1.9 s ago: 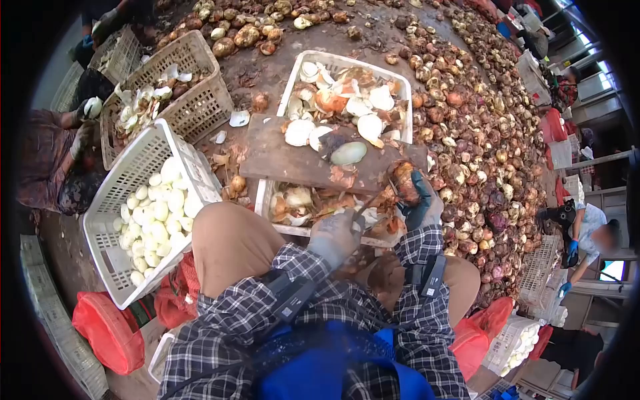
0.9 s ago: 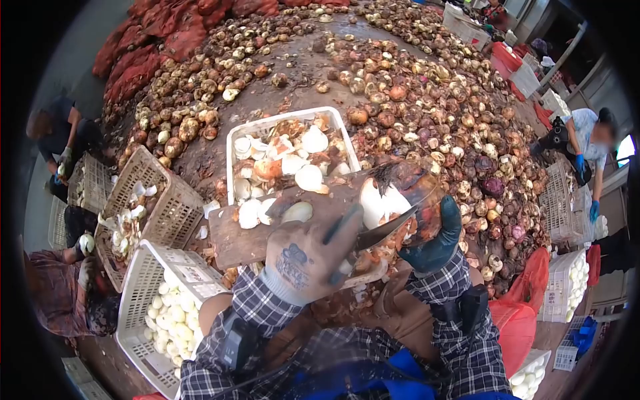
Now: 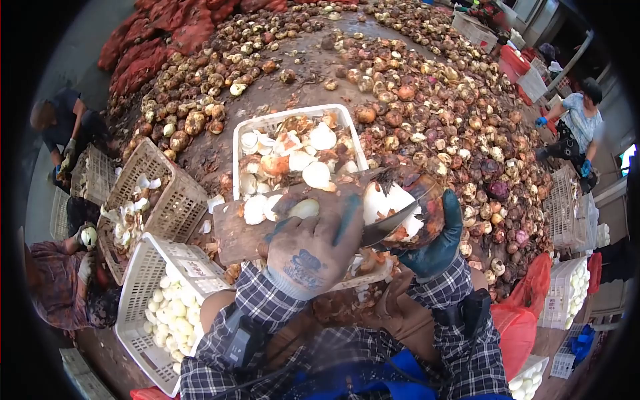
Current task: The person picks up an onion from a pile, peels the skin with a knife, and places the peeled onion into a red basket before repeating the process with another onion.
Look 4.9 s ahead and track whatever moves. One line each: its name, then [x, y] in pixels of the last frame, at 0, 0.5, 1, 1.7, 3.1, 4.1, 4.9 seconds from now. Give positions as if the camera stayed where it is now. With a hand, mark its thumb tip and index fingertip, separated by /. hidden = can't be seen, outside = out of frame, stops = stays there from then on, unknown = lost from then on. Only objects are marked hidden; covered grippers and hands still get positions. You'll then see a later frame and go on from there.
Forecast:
knife with wooden handle: [380, 229] [362, 219] [362, 218] [316, 194] [349, 219] [317, 199] [317, 238]
large onion: [403, 206] [399, 210] [394, 209] [368, 221] [387, 206] [362, 215] [325, 221]
left hand: [340, 238]/[356, 202] [331, 236]/[340, 196] [332, 244]/[339, 195] [302, 216]/[302, 194] [331, 252]/[328, 201] [315, 228]/[317, 199] [304, 201]/[324, 198]
right hand: [456, 189]/[404, 175] [433, 201]/[404, 186] [419, 217]/[401, 192] [380, 256]/[373, 196] [417, 206]/[395, 191] [369, 244]/[375, 184] [339, 258]/[357, 173]

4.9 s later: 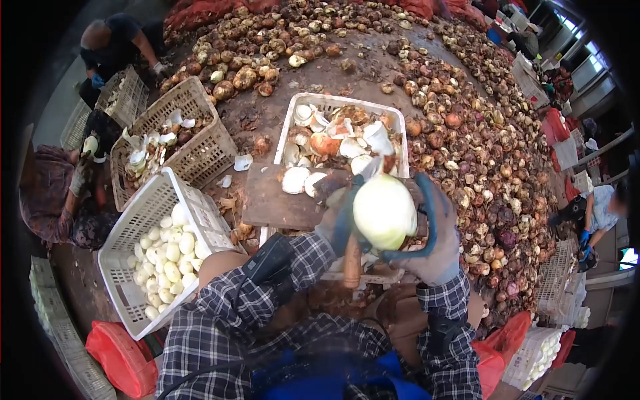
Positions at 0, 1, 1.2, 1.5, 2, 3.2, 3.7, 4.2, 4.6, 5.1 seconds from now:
knife with wooden handle: [356, 225] [375, 210] [359, 201] [353, 200] [358, 183] [359, 195] [382, 204] [360, 207] [349, 199] [358, 199]
large onion: [384, 211] [413, 212] [392, 204] [385, 206] [396, 208] [407, 204] [412, 202] [396, 211] [384, 210] [387, 210]
left hand: [357, 187]/[373, 190] [359, 234]/[363, 198] [356, 225]/[358, 191] [354, 220]/[354, 191] [355, 196]/[355, 186] [367, 204]/[367, 178] [360, 229]/[370, 185] [351, 222]/[348, 205] [352, 215]/[347, 203] [353, 215]/[348, 211]
right hand: [386, 248]/[425, 179] [413, 226]/[426, 194] [379, 221]/[409, 190] [372, 224]/[407, 190] [396, 223]/[400, 187] [426, 206]/[407, 186] [431, 209]/[417, 185] [392, 227]/[408, 192] [375, 232]/[399, 193] [383, 234]/[402, 188]

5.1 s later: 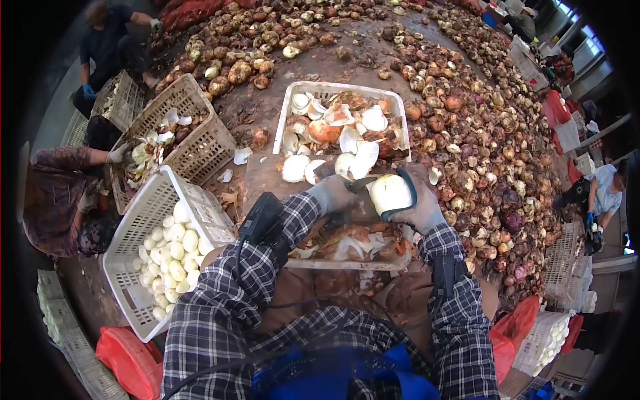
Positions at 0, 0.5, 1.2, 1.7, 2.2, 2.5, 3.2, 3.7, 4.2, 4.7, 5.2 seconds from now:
knife with wooden handle: [360, 184] [364, 185] [364, 166] [403, 204] [359, 160] [396, 203] [392, 222] [379, 231] [382, 202] [384, 164] [390, 168]
large onion: [390, 194] [397, 190] [418, 189] [447, 197] [441, 199] [433, 199] [409, 207] [395, 230] [405, 243] [430, 191] [433, 187]
left hand: [356, 201]/[351, 197] [362, 202]/[351, 192] [359, 185]/[357, 184] [381, 220]/[393, 176] [358, 176]/[362, 147] [364, 217]/[389, 175] [356, 230]/[376, 196] [353, 234]/[372, 208] [366, 216]/[366, 189] [394, 188]/[390, 169] [410, 201]/[398, 169]
right hand: [387, 219]/[404, 171] [386, 209]/[414, 175] [430, 192]/[418, 169] [457, 192]/[433, 163] [451, 222]/[442, 159] [420, 232]/[442, 162] [402, 235]/[421, 178] [396, 258]/[397, 204] [425, 251]/[396, 197] [474, 184]/[435, 169] [478, 182]/[442, 163]

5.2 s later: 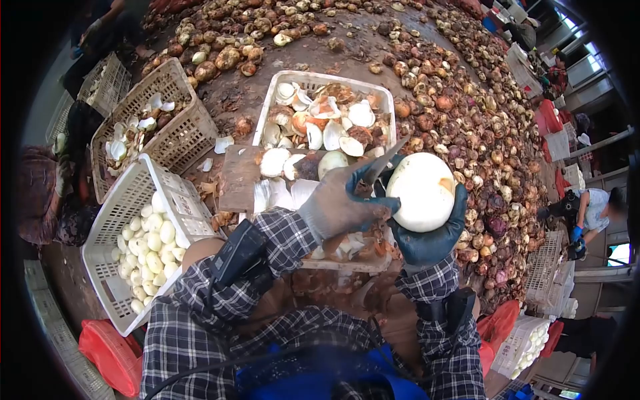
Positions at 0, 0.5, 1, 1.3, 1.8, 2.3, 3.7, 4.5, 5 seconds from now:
knife with wooden handle: [375, 170] [362, 157] [390, 196] [389, 208] [390, 224] [388, 226] [368, 213] [335, 162] [345, 160]
large onion: [420, 192] [423, 186] [429, 193] [420, 194] [410, 201] [412, 198] [406, 213] [399, 208] [394, 178]
left hand: [394, 208]/[384, 171] [380, 192]/[377, 168] [371, 207]/[391, 171] [363, 219]/[387, 180] [362, 233]/[379, 211] [358, 243]/[372, 212] [338, 220]/[369, 176] [354, 182]/[352, 174] [375, 192]/[361, 155]
right hand: [469, 190]/[431, 167] [396, 228]/[441, 141] [414, 225]/[440, 151] [404, 225]/[430, 148] [388, 240]/[423, 158] [391, 235]/[428, 158] [415, 241]/[405, 175] [401, 241]/[396, 169] [421, 197]/[419, 165]

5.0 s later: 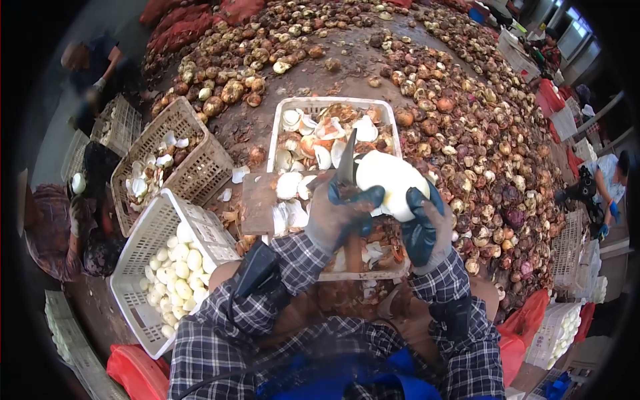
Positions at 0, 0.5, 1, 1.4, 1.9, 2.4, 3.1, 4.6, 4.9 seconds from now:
knife with wooden handle: [346, 175] [340, 177] [327, 171] [334, 179] [353, 211] [510, 355] [514, 375] [494, 367] [490, 365]
large onion: [393, 185] [405, 204] [412, 208] [422, 210] [438, 229] [527, 387] [520, 384] [500, 377] [506, 383]
peeled onion half: hidden [377, 183] [359, 170] [365, 155] [365, 141] [527, 348] [511, 389] [491, 381] [488, 378]
left hand: [375, 200]/[362, 169] [363, 222]/[365, 174] [320, 163]/[347, 155] [330, 143]/[356, 132] [345, 142]/[373, 140] [545, 345]/[540, 312] [506, 396]/[514, 379] [487, 378]/[498, 370] [486, 375]/[494, 365]
right hand: [419, 198]/[416, 169] [393, 245]/[419, 168] [418, 237]/[414, 173] [440, 233]/[420, 174] [458, 251]/[437, 191] outside/[536, 375] [518, 399]/[526, 377] [503, 387]/[505, 375] [508, 389]/[508, 385]

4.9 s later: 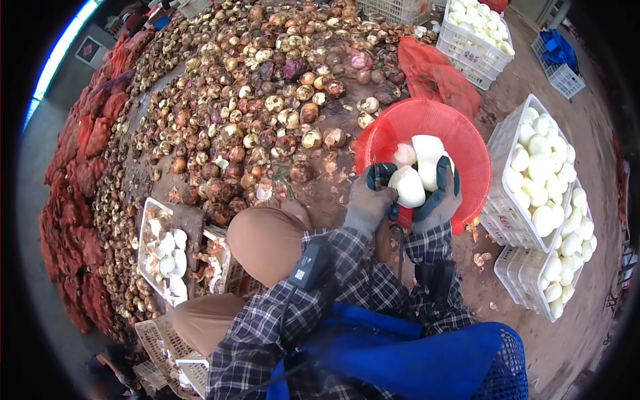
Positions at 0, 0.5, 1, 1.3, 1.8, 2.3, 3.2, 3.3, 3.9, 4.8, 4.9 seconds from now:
knife with wooden handle: [381, 182] [382, 174] [356, 208] [429, 259] [516, 308] [157, 226] [125, 313] [126, 314] [195, 389] outside outside
large onion: [432, 162] [427, 159] [419, 162] [426, 155] [426, 152] [210, 241] [130, 272] [136, 275] [131, 322] outside outside
peeled onion half: [407, 187] [402, 189] [371, 181] [463, 223] hidden hidden hidden hidden hidden hidden hidden
white onion layer piece: hidden hidden hidden hidden hidden [171, 230] [123, 300] [125, 303] [190, 382] outside outside
left hand: [395, 192]/[392, 172] [388, 196]/[381, 179] [353, 183]/[350, 174] [459, 220]/[456, 191] [513, 349]/[525, 293] [178, 235]/[178, 211] [123, 304]/[122, 298] [124, 304]/[124, 299] [130, 335]/[124, 337] outside outside
right hand: [441, 163]/[446, 154] [431, 159]/[438, 152] [430, 159]/[433, 155] [428, 166]/[434, 158] [452, 186]/[437, 163] [204, 281]/[191, 176] [115, 265]/[123, 252] [123, 269]/[129, 256] [124, 303]/[129, 305] outside outside

